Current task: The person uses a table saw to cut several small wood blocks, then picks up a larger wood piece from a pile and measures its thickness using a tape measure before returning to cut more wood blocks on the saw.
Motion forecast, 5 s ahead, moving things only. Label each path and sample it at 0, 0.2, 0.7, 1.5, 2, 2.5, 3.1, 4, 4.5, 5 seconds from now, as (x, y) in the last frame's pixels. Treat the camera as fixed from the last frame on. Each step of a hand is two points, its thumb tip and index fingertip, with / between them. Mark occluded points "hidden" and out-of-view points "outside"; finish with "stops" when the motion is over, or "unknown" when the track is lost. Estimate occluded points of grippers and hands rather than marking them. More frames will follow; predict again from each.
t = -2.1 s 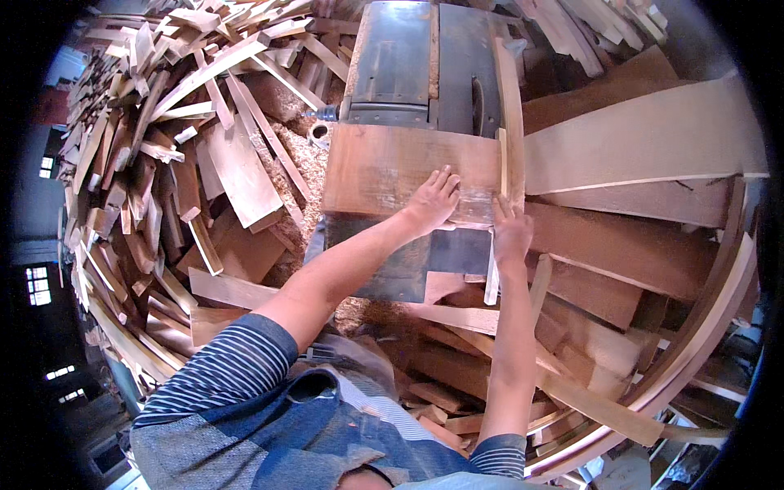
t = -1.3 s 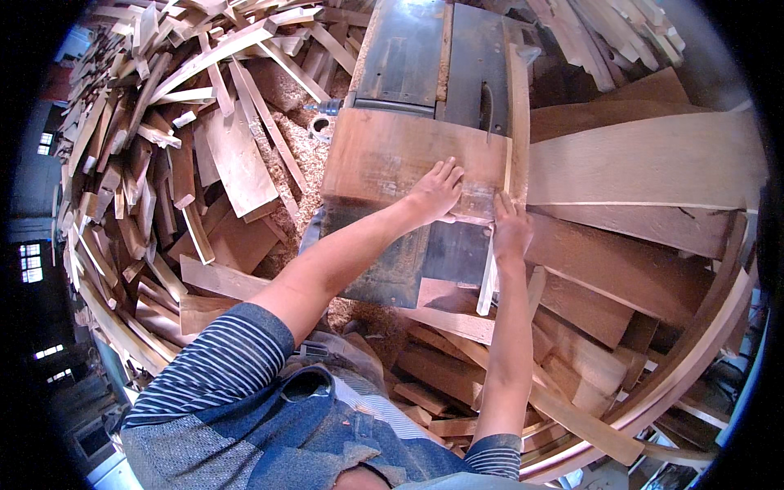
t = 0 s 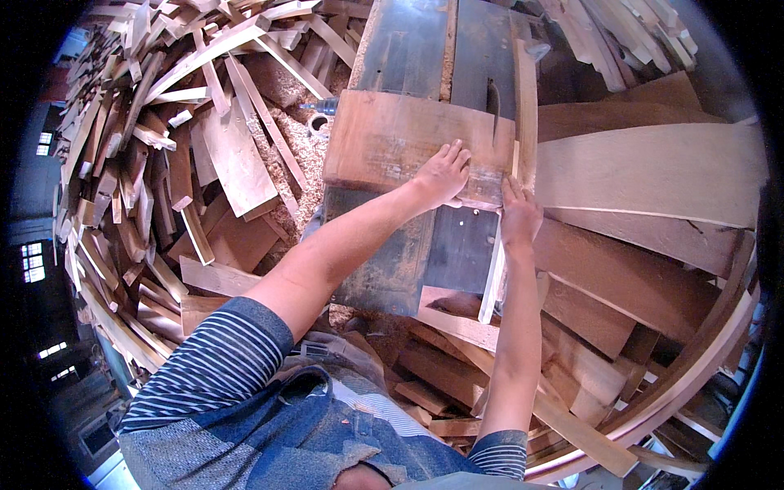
wide thick wooden board: (419, 147) (420, 144) (421, 137) (421, 125) (423, 117) (424, 114) (419, 110) (419, 40) (411, 33) (356, 93)
small wood block: hidden hidden hidden hidden hidden hidden (505, 122) (511, 59) (520, 36) (364, 235)
left hand: (456, 202)/(460, 166) (456, 198)/(460, 163) (457, 190)/(463, 154) (459, 180)/(466, 139) (459, 170)/(464, 132) (460, 165)/(464, 129) (461, 159)/(465, 126) (398, 16)/outside (376, 25)/(378, 36) (286, 96)/(301, 96)
right hand: (508, 204)/(506, 178) (509, 201)/(507, 176) (511, 189)/(509, 170) (513, 182)/(510, 154) (516, 174)/(511, 145) (511, 164)/(510, 148) (516, 162)/(510, 142) (538, 100)/(535, 80) (549, 59)/(563, 52) (363, 274)/(379, 260)

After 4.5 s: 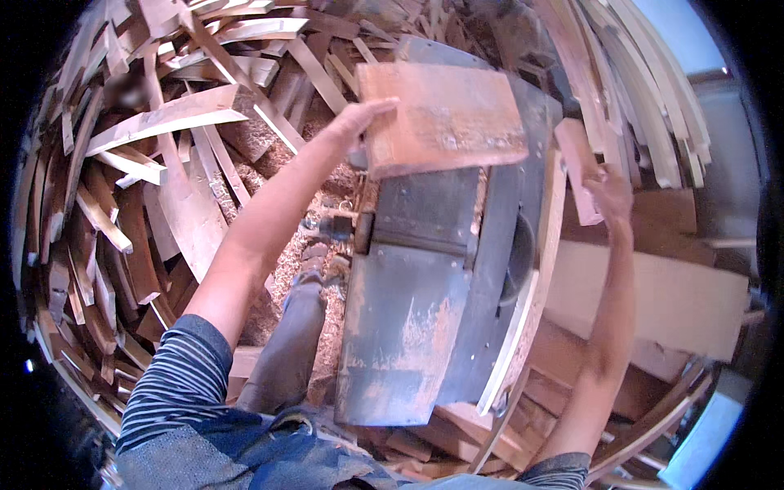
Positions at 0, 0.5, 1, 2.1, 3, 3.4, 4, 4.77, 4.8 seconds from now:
wide thick wooden board: (441, 118) (392, 240) (433, 374) (434, 334) (438, 338) (440, 343) (442, 341) (446, 328) (445, 326)
small wood block: (578, 169) (391, 372) hidden (337, 381) (339, 389) (343, 397) (331, 384) stops
left hand: (400, 102)/(393, 107) (303, 257)/(310, 228) (394, 385)/(393, 365) (360, 399)/(322, 371) (380, 378)/(369, 355) (385, 383)/(372, 358) (451, 377)/(462, 352) (458, 363)/(469, 339) (459, 362)/(469, 337)
right hand: (586, 182)/(600, 171) (386, 396)/(401, 385) (455, 397)/(437, 391) (434, 361)/(433, 353) (443, 367)/(436, 376) (482, 377)/(494, 361) (484, 375)/(492, 359) (489, 357)/(495, 341) (490, 356)/(496, 339)

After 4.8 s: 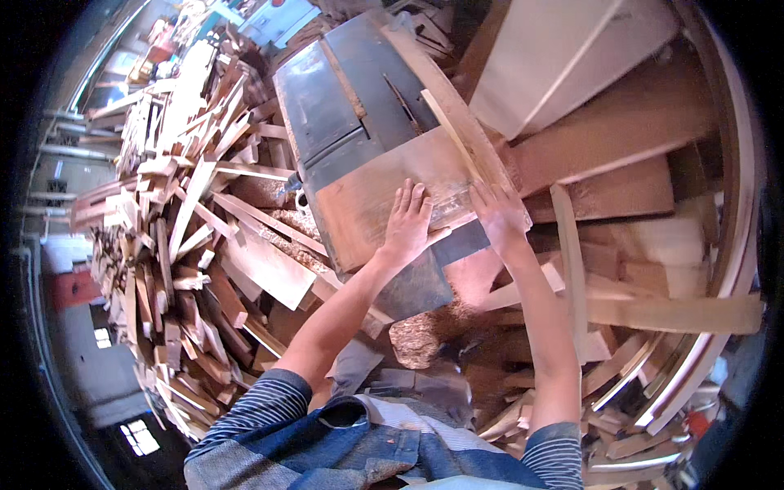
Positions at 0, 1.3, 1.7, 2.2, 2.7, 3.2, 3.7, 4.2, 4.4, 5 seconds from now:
wide thick wooden board: (396, 198) (389, 175) (386, 167) (383, 161) (380, 156) (376, 153) (374, 147) (373, 140) (372, 140) (363, 129)
left hand: (446, 229)/(428, 197) (444, 200)/(425, 167) (440, 190)/(421, 159) (437, 182)/(417, 151) (435, 177)/(415, 145) (433, 171)/(413, 138) (431, 164)/(410, 133) (428, 159)/(408, 129) (427, 156)/(406, 127) (419, 143)/(399, 113)
right hand: (483, 209)/(474, 189) (482, 176)/(470, 159) (478, 165)/(469, 150) (478, 158)/(465, 141) (471, 151)/(461, 136) (469, 144)/(457, 130) (472, 142)/(454, 125) (464, 134)/(452, 118) (465, 134)/(452, 117) (460, 120)/(447, 105)

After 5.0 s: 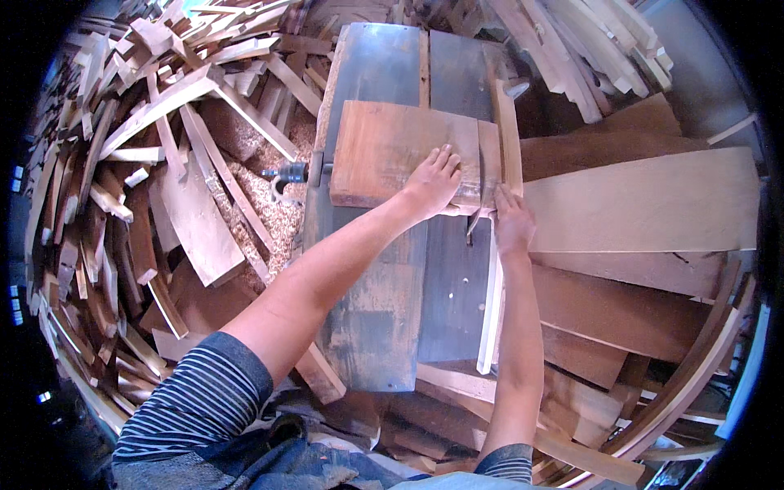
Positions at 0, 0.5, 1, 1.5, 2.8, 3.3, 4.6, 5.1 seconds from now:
wide thick wooden board: (405, 156) (407, 84) (402, 81) (406, 77) (444, 407) (441, 377) (461, 336) (408, 283)
small wood block: (318, 371) (318, 371) (318, 371) (318, 371) (318, 371) (318, 371) (318, 371) (305, 328)
small wood block: (490, 164) (497, 137) (493, 74) (400, 298) outside outside (324, 346) (330, 348)
left hand: (453, 208)/(454, 167) (384, 62)/(377, 44) (356, 66)/(344, 76) (369, 66)/(362, 62) (359, 392)/(354, 374) (377, 395)/(364, 376) (356, 339)/(304, 304) (340, 349)/(301, 311)
right hand: (501, 210)/(498, 189) (516, 131)/(522, 123) (512, 51)/(534, 45) (415, 340)/(454, 328) (544, 442)/(544, 411) (543, 374)/(536, 343) (488, 375)/(497, 362) (438, 328)/(439, 321)

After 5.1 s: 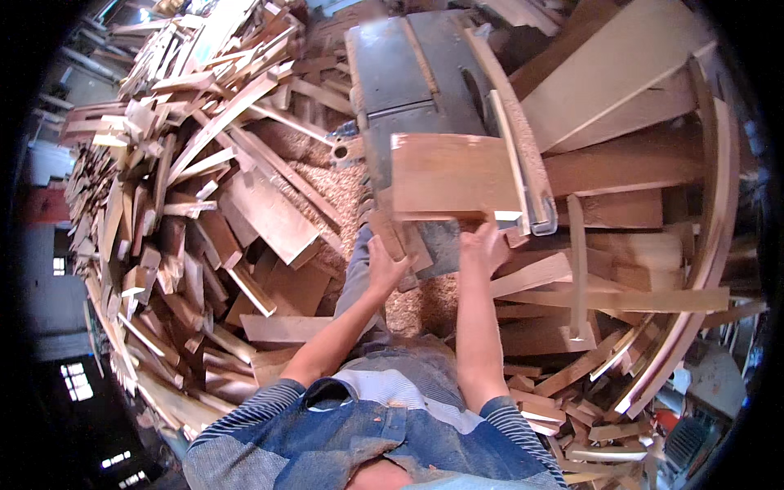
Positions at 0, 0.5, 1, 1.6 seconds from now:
wide thick wooden board: (454, 176) (475, 193) (472, 190) (466, 179)
small wood block: (407, 239) (401, 231) (402, 224) (402, 224)
left hand: (416, 258)/(378, 233) (420, 252)/(374, 233) (460, 255)/(448, 216) (487, 221)/(478, 194)
right hand: (487, 206)/(488, 204) (504, 224)/(504, 224) (516, 232)/(525, 215) (526, 209)/(524, 189)

